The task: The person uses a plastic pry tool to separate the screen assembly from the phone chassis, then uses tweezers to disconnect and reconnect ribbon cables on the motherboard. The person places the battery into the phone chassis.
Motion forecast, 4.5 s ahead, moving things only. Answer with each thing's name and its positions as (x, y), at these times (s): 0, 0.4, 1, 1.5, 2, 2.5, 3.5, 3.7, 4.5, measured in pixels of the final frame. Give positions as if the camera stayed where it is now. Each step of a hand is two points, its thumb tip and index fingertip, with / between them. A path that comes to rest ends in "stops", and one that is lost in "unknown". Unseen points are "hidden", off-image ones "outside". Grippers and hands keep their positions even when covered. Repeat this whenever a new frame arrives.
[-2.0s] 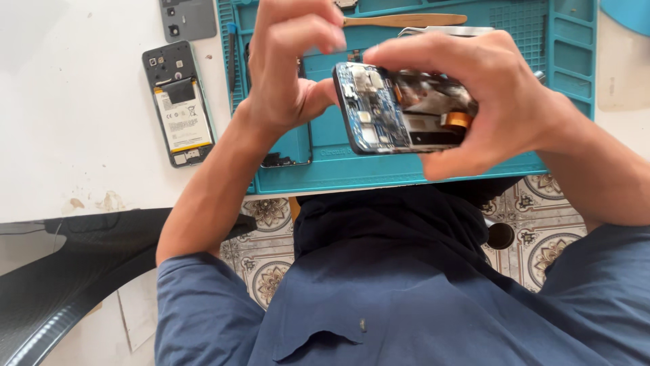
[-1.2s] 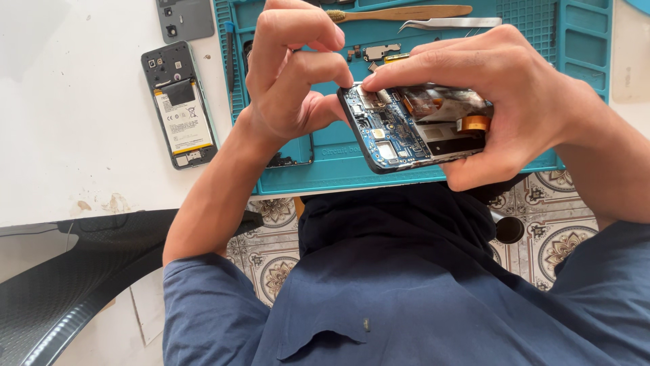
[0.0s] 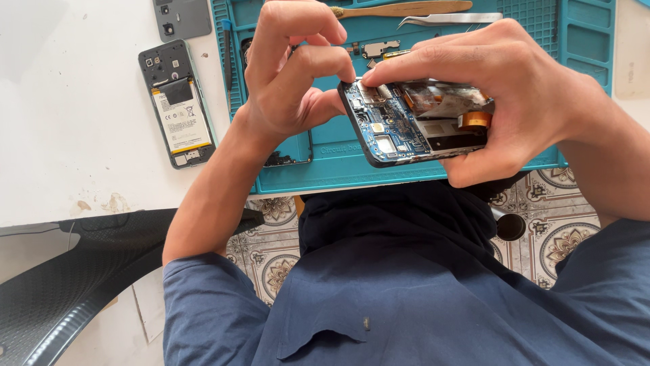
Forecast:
left hand: (372, 108)/(348, 60) (373, 107)/(349, 59) (377, 106)/(356, 62) (377, 107)/(353, 59) (377, 107)/(357, 63) (379, 102)/(354, 61) (381, 96)/(360, 60) (379, 100)/(360, 60) (380, 89)/(373, 60)
right hand: (448, 154)/(379, 79) (449, 154)/(378, 80) (446, 152)/(382, 75) (448, 152)/(384, 75) (449, 151)/(385, 73) (444, 152)/(378, 67) (442, 151)/(380, 72) (443, 150)/(383, 67) (449, 149)/(383, 58)

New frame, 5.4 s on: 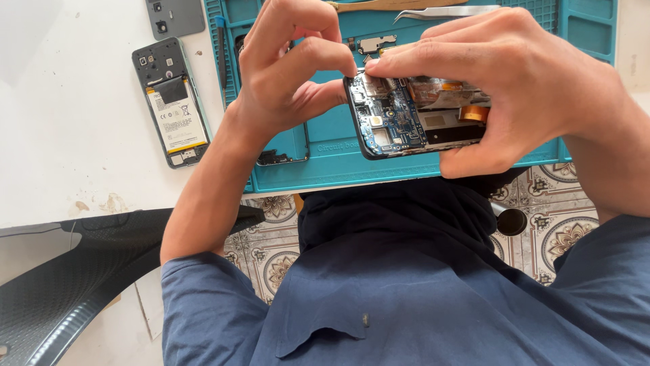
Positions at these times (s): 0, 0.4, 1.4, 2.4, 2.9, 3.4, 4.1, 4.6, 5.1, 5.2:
opened phone chassis with exposed blue motherboard and orange ribbon cable: (425, 112) (427, 110) (414, 34) (386, 92) (389, 110) (389, 115) (387, 118) (388, 100) (420, 87) (420, 91)
left hand: (375, 100)/(349, 61) (378, 91)/(365, 59) (384, 53)/outside (403, 71)/outside (401, 191)/(386, 29) (398, 195)/(387, 42) (372, 176)/(384, 49) (368, 143)/(371, 18) (350, 165)/(357, 20) (363, 154)/(352, 24)
right hand: (444, 148)/(377, 70) (448, 145)/(382, 72) (409, 86)/outside (413, 8)/outside (401, 54)/(395, 37) (399, 58)/(394, 44) (397, 63)/(390, 48) (397, 139)/(365, 42) (434, 127)/(375, 43) (440, 132)/(378, 51)

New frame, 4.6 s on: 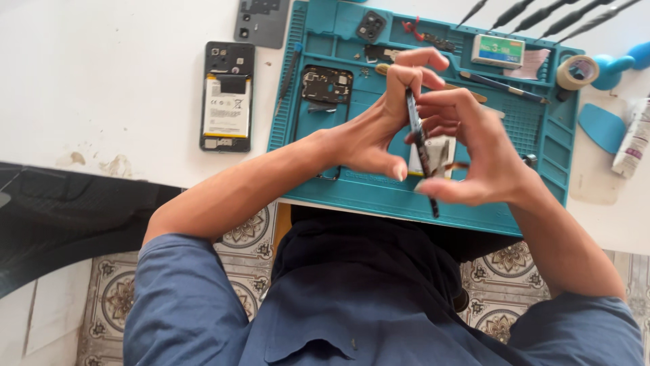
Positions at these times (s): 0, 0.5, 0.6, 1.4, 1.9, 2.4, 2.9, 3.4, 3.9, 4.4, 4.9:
opened phone chassis with exposed blue motherboard and orange ribbon cable: (421, 150) (450, 148) (450, 151) (457, 157) stops
left hand: (399, 179)/(421, 89) (380, 192)/(420, 85) (393, 186)/(418, 86) (417, 157)/(412, 110) (417, 159)/(418, 111) (418, 158)/(413, 109) (423, 159)/(422, 110) (417, 156)/(418, 107) (417, 155)/(417, 105) (417, 154)/(418, 110) (416, 159)/(420, 114)
right hand: (419, 184)/(418, 103) (449, 183)/(429, 105) (454, 187)/(430, 111) (465, 193)/(432, 117) (463, 193)/(435, 117) (462, 193)/(436, 116) (467, 190)/(433, 113) (463, 188)/(439, 109) (456, 191)/(433, 115) stops

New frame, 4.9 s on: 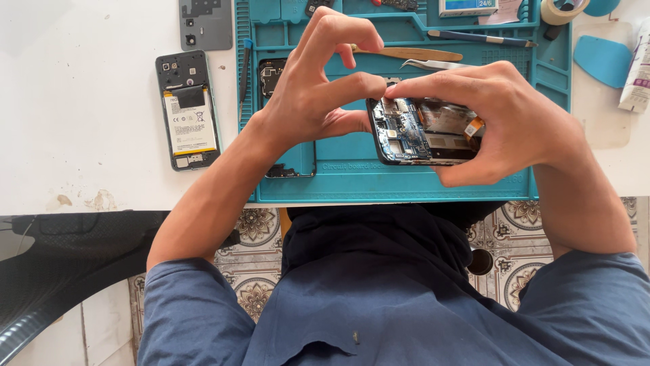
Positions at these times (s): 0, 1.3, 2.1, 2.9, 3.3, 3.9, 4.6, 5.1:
left hand: (386, 139)/(382, 89) (390, 134)/(378, 80) (390, 133)/(380, 85) (386, 128)/(379, 86) (390, 128)/(381, 86) (392, 124)/(380, 84) (393, 123)/(384, 84) (395, 130)/(371, 82)

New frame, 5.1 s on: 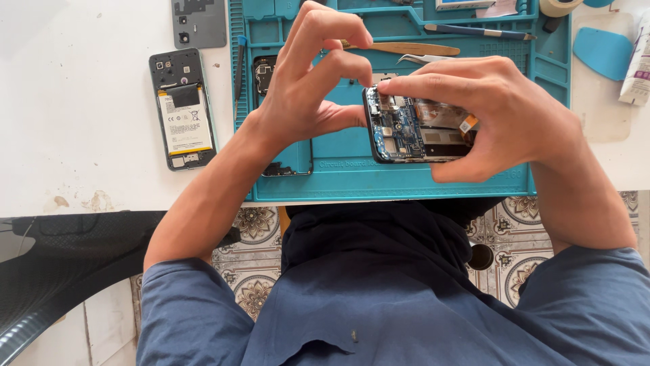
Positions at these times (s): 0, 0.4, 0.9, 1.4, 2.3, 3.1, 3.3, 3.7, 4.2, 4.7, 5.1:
opened phone chassis with exposed blue motherboard and orange ribbon cable: (421, 125) (422, 146) (430, 160) (430, 160) (431, 153) (432, 153) (432, 153) (433, 152) (434, 148) stops
left hand: (390, 126)/(365, 77) (390, 156)/(373, 100) (386, 157)/(369, 111) (387, 156)/(372, 118) (392, 139)/(379, 114) (388, 142)/(376, 111) (387, 143)/(373, 110) (392, 147)/(373, 109) (390, 141)/(378, 107) (388, 139)/(375, 103) (387, 140)/(373, 102)
right hand: (435, 161)/(383, 89) (441, 178)/(385, 108) (458, 187)/(393, 123) (459, 190)/(395, 120) (458, 181)/(398, 102) (460, 183)/(399, 114) (460, 183)/(398, 115) (460, 181)/(398, 112) (457, 179)/(401, 106) (452, 178)/(398, 103) (455, 177)/(397, 101)

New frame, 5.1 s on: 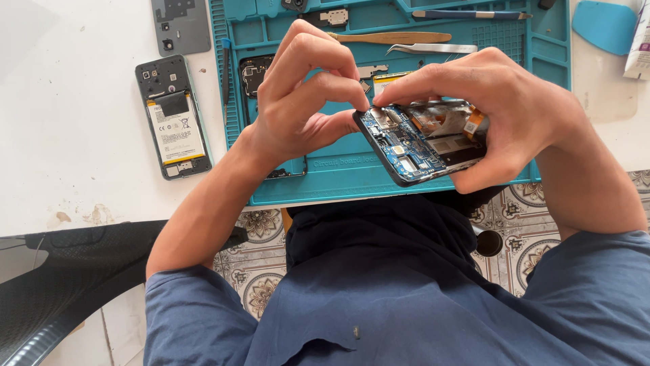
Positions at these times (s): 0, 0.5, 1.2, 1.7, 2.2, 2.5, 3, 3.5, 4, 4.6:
opened phone chassis with exposed blue motherboard and orange ribbon cable: (426, 139) (424, 140) (426, 135) (425, 134) (412, 52) (398, 42) (380, 15) (363, 7) (363, 5) (374, 21)
left hand: (377, 137)/(361, 98) (380, 138)/(361, 101) (382, 123)/(365, 101) (384, 119)/(367, 95) (365, 44)/(355, 4) (354, 24)/(377, 18) outside outside outside (347, 20)/outside
right hand: (451, 170)/(386, 95) (452, 169)/(388, 96) (454, 165)/(385, 93) (451, 165)/(386, 92) (412, 98)/outside (400, 85)/outside (409, 83)/outside (431, 14)/outside (396, 56)/(399, 17) (376, 83)/(353, 41)

